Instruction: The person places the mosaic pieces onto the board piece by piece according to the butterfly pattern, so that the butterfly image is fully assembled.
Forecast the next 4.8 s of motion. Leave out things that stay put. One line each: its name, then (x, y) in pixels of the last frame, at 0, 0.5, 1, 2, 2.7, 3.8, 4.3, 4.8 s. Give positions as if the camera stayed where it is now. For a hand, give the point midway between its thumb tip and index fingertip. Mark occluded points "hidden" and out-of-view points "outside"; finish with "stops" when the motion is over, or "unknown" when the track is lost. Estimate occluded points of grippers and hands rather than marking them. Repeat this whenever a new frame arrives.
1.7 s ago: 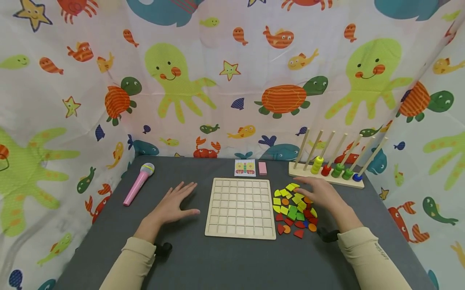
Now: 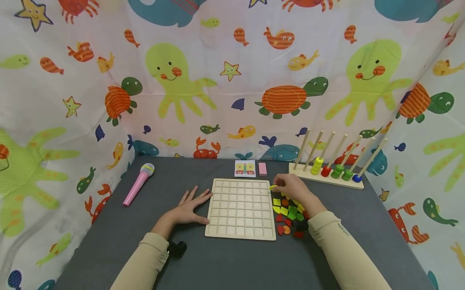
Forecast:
yellow square mosaic tile: (274, 188) (249, 181) (233, 182) (217, 190) stops
right hand: (274, 188) (252, 180) (235, 181) (220, 186) (227, 180) (257, 182) (271, 190) (276, 201)

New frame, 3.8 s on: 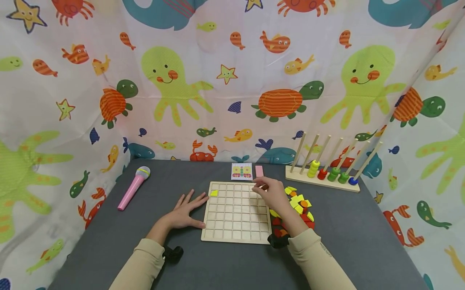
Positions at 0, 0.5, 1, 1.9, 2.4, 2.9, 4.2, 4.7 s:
yellow square mosaic tile: (273, 205) (273, 205) (273, 204) (270, 197) (253, 191) (242, 189) (222, 191) (222, 194)
right hand: (254, 184) (268, 193) (273, 204) (271, 198) (256, 190) (245, 186) (225, 187) (223, 190)

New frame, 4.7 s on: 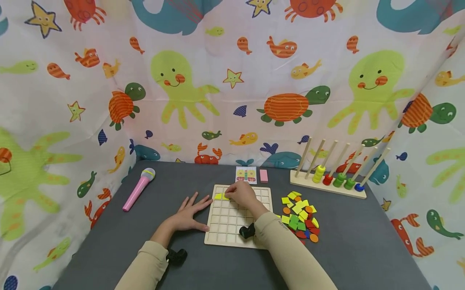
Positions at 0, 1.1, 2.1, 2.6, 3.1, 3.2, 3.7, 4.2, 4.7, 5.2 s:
yellow mosaic tile: (296, 193) (296, 193) (296, 193) (296, 193) (295, 193) (294, 191) (285, 177) (267, 176) (249, 184) (236, 192)
right hand: (227, 193) (254, 180) (294, 184) (297, 190) (296, 193) (296, 191) (286, 177) (268, 177) (251, 185) (238, 189)

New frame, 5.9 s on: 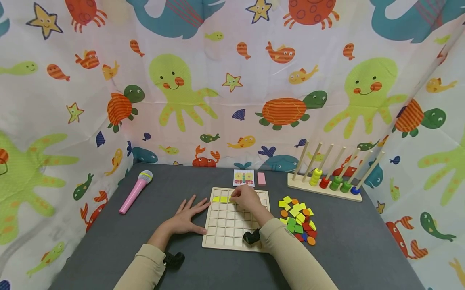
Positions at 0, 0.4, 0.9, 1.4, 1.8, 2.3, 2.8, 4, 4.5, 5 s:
orange round mosaic tile: (295, 201) (295, 201) (295, 201) (295, 201) (295, 201) (295, 201) (296, 200) (254, 193) (242, 198) (239, 200)
right hand: (232, 199) (234, 197) (247, 193) (264, 194) (282, 195) (296, 198) (296, 200) (255, 192) (244, 197) (242, 198)

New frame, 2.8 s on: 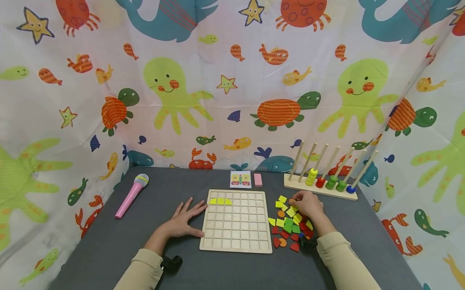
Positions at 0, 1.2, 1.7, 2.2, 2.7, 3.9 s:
orange round mosaic tile: (292, 201) (250, 194) (239, 200) stops
right hand: (292, 200) (252, 193) (240, 198) (239, 199) (247, 195) (285, 204)

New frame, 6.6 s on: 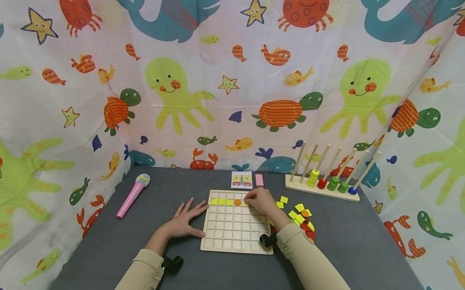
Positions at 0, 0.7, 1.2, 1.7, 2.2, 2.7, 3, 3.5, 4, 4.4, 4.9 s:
yellow square mosaic tile: (280, 205) (280, 205) (280, 205) (279, 205) (278, 205) (264, 197) (255, 199) (253, 203) stops
right hand: (246, 200) (260, 197) (277, 200) (281, 205) (280, 206) (266, 194) (258, 196) (255, 199) (255, 200) (262, 200) (272, 213)

